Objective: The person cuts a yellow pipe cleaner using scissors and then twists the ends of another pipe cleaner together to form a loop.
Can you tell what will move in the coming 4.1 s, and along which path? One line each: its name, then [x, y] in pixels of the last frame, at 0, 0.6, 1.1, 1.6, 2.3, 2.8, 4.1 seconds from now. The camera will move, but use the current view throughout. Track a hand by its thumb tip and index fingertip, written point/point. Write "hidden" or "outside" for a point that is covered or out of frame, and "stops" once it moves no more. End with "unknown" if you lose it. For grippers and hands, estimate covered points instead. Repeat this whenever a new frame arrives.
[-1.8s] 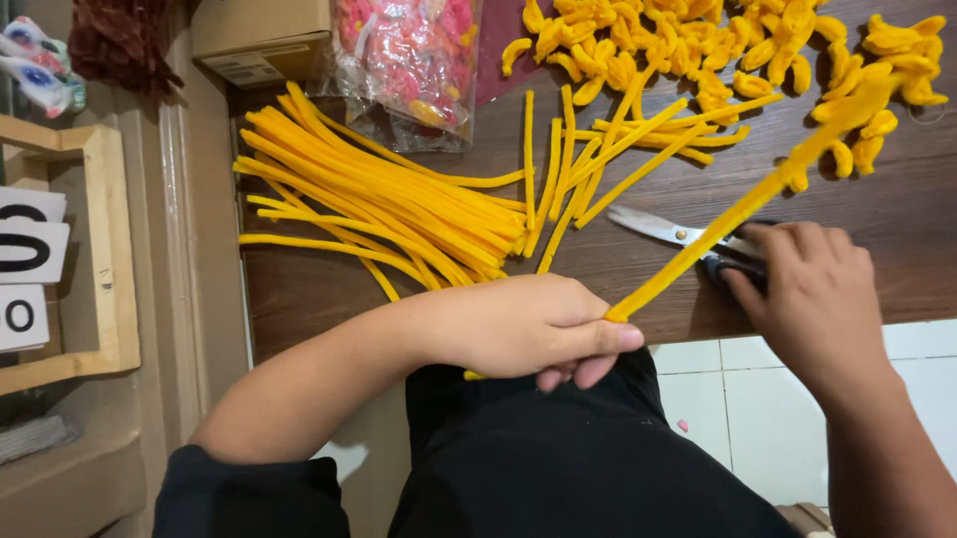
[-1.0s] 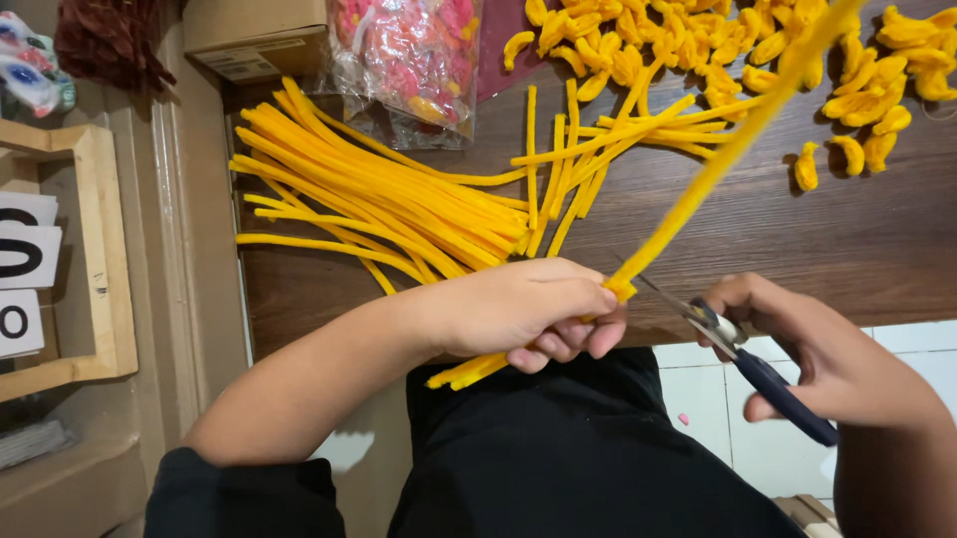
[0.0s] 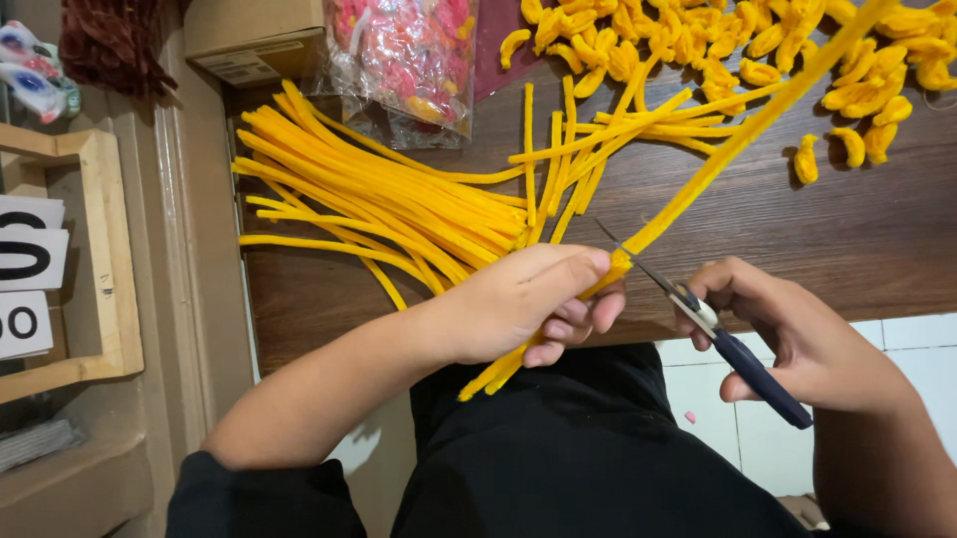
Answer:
black-handled scissors: [710, 326] [687, 324] [687, 315] [689, 221] [700, 227] stops
long yellow pipe cleaner: [718, 161] [705, 177] [623, 152] [623, 152] [623, 152] hidden hidden
short yellow pipe cleaner piece: [517, 356] [511, 364] [547, 348] [559, 343] [592, 371] [566, 269] [535, 219]
left hand: [611, 261]/[602, 324] [619, 272]/[605, 326] [593, 288]/[600, 325] [609, 282]/[623, 318] [642, 290]/[655, 326] [541, 191]/[586, 221] [500, 195]/[545, 223]
right hand: [727, 400]/[686, 317] [677, 363]/[686, 330] [685, 344]/[704, 325] [686, 260]/[695, 231] [658, 275]/[643, 272] [593, 300]/[572, 283] [596, 298]/[577, 297]

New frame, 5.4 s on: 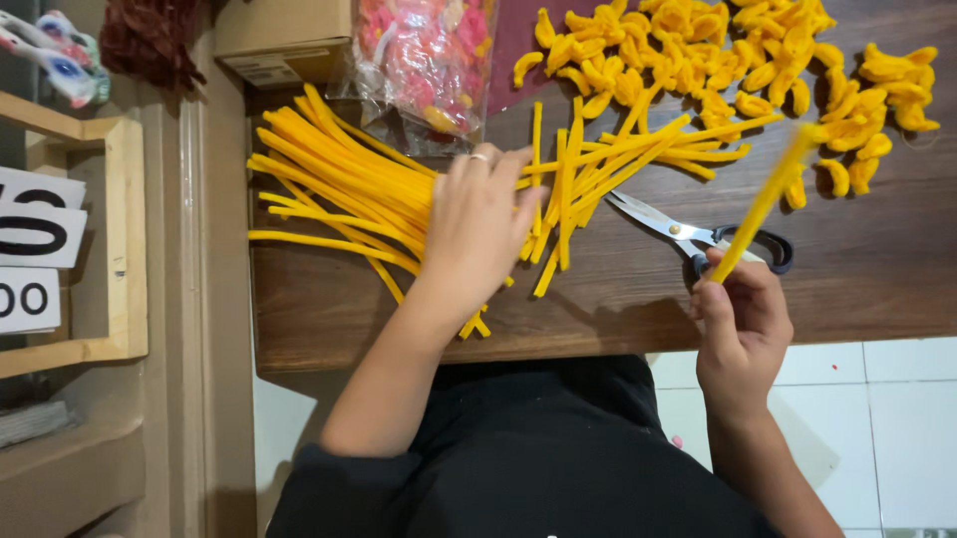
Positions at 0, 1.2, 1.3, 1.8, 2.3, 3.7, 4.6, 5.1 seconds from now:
short yellow pipe cleaner piece: [763, 206] [574, 248] [567, 252] [609, 209] [563, 198] [473, 74] [434, 94] [437, 90]
long yellow pipe cleaner: hidden [428, 191] [454, 190] [485, 142] [533, 122] [405, 55] [382, 97] [379, 93]
left hand: [540, 192]/[529, 151] [391, 175]/[371, 164] [407, 169]/[389, 159] [526, 203]/[515, 159] [575, 256]/[562, 261] [504, 136]/[503, 133] [495, 131]/[495, 125] [499, 138]/[499, 127]
right hand: [712, 285]/[719, 271] [600, 291]/[574, 282] [593, 288]/[566, 285] [615, 281]/[612, 283] [580, 249]/[574, 253] [522, 153]/[518, 148] [525, 149]/[525, 132] [527, 152]/[525, 139]

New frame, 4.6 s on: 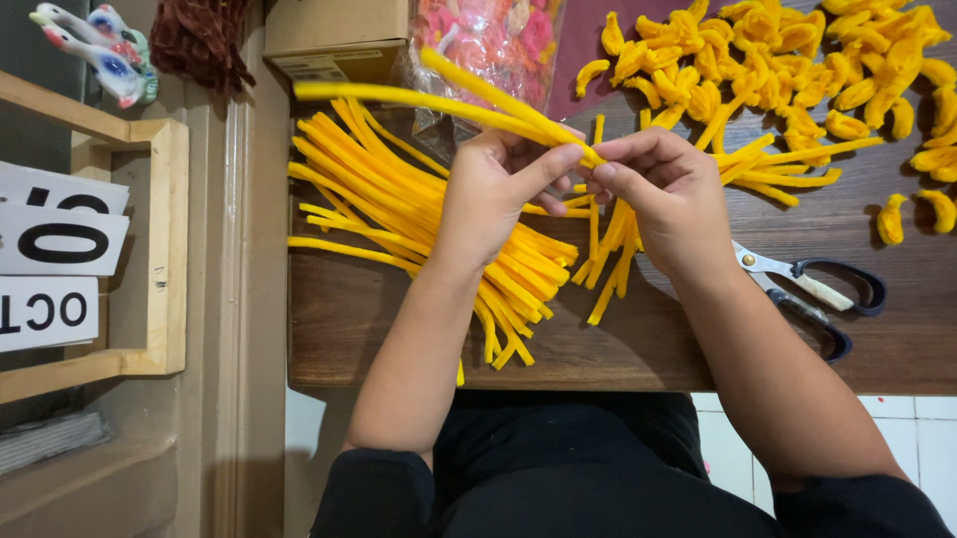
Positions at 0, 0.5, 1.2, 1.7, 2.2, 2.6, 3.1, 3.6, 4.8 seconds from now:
short yellow pipe cleaner piece: [505, 105] [508, 101] [577, 82] [514, 115] [548, 109] [568, 125] [589, 134] [590, 160] [698, 303]
long yellow pipe cleaner: [449, 106] [446, 102] [538, 62] [446, 75] [465, 24] outside outside [536, 6] [703, 112]
left hand: [577, 150]/[572, 142] [581, 158]/[576, 144] [600, 173]/[597, 170] [590, 177]/[582, 167] [582, 136]/[565, 141] [586, 80]/[552, 101] [610, 41]/[522, 67] [615, 84]/[554, 78] [702, 281]/[708, 261]
right hand: [599, 168]/[600, 149] [600, 170]/[597, 156] [592, 180]/[589, 180] [581, 198]/[582, 201] [590, 194]/[588, 196] [593, 196]/[594, 197] [604, 201]/[601, 200] [603, 234]/[600, 234] [699, 290]/[668, 321]

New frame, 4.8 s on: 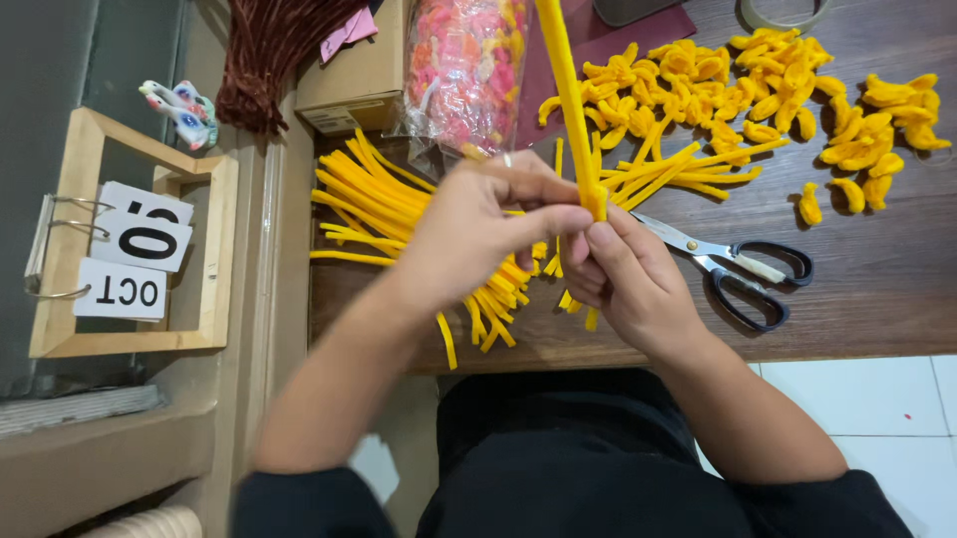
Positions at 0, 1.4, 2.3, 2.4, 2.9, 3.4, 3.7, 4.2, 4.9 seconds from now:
black-handled scissors: [715, 256] [715, 256] [712, 252] [721, 268] [699, 340] [701, 344] [700, 348] [697, 362] [697, 268]
short yellow pipe cleaner piece: [594, 239] [606, 259] [600, 267] [545, 349] [620, 280] [638, 300] [634, 299] [632, 313] [624, 300]
long yellow pipe cleaner: [571, 105] [705, 168] [665, 193] [668, 176] [702, 202] [726, 237] [709, 224] [670, 241] [621, 183]
left hand: [589, 218]/[597, 208] [604, 272]/[617, 261] [591, 271]/[621, 288] [592, 272]/[615, 291] [612, 287]/[629, 301] [628, 302]/[640, 321] [628, 302]/[642, 317] [626, 315]/[643, 329] [616, 308]/[634, 326]
right hand: [592, 229]/[579, 258] [617, 244]/[612, 236] [727, 302]/[756, 270] [737, 314]/[761, 296] [710, 420]/[703, 349] [724, 414]/[704, 364] [704, 397]/[715, 365] [701, 398]/[722, 387] [721, 305]/[740, 279]

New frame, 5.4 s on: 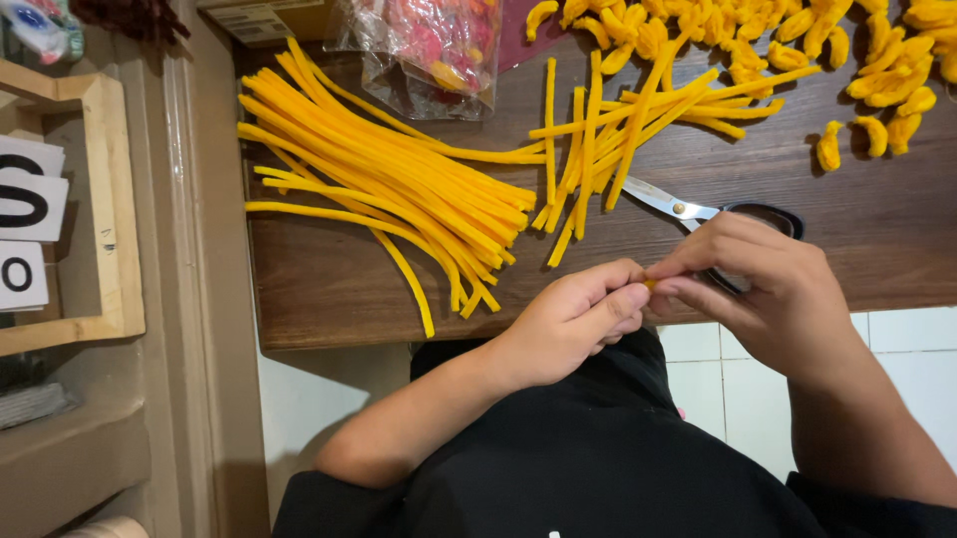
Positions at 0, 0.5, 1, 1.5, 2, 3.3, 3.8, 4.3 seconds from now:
short yellow pipe cleaner piece: [648, 282] [572, 253] [571, 250] [576, 254] [590, 231] [599, 249] [605, 267] [603, 237]
left hand: [643, 292]/[641, 314] [539, 173]/[576, 184] [521, 160]/[560, 181] [507, 163]/[549, 182] [504, 220]/[528, 201] [490, 270]/[502, 255] [499, 283]/[496, 268] [532, 252]/[523, 203]
right hand: [661, 285]/[657, 276] [595, 294]/[573, 280] [608, 286]/[568, 302] [601, 319]/[643, 251] [678, 254]/[703, 241] [729, 241]/[744, 227] [735, 258]/[746, 259] [733, 245]/[736, 252]

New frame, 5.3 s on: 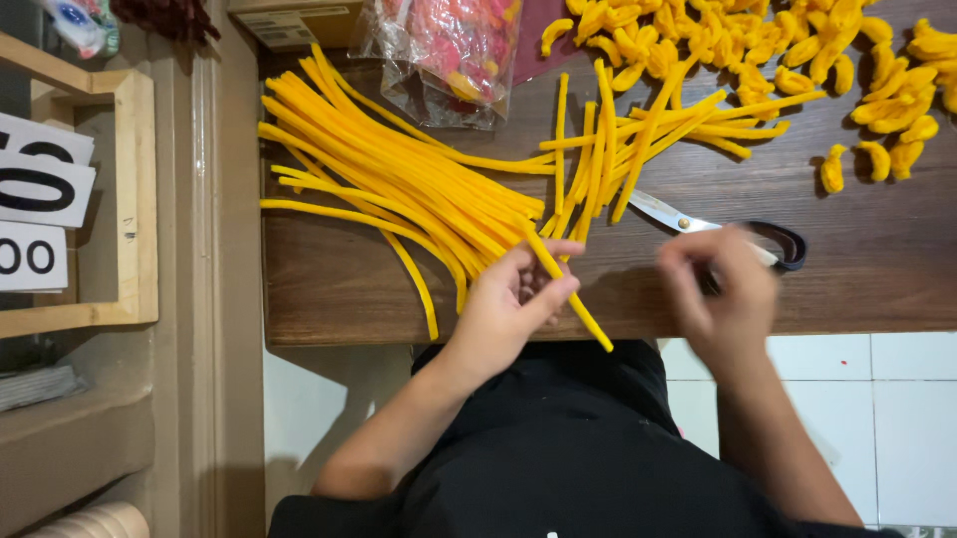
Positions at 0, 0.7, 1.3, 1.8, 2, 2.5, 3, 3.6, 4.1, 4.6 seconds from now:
bundle of long yellow pipe cleaners: [407, 173] [407, 173] [390, 172] [377, 207] [378, 207] [389, 198] stops
short yellow pipe cleaner piece: [567, 287] [593, 283] [629, 264] [623, 261] [619, 258] [605, 259] [606, 260] [609, 260] [620, 267] [627, 256]
long yellow pipe cleaner: hidden hidden hidden hidden hidden hidden hidden [369, 269] [595, 183] [592, 181]
left hand: [574, 285]/[581, 250] [593, 323]/[580, 291] [488, 193]/[490, 176] [447, 241]/[443, 239] [433, 228]/[446, 212] [437, 275]/[423, 290] [437, 265]/[419, 286] [400, 322]/[409, 319] [576, 328]/[579, 320] [591, 342]/[595, 333]
right hand: [671, 251]/[667, 261] [596, 320]/[595, 308] [623, 300]/[619, 288] [619, 296]/[615, 286] [618, 295]/[612, 286] [609, 293]/[607, 291] [609, 293]/[609, 293] [610, 297]/[609, 295] [596, 315]/[600, 300] [601, 298]/[609, 287]

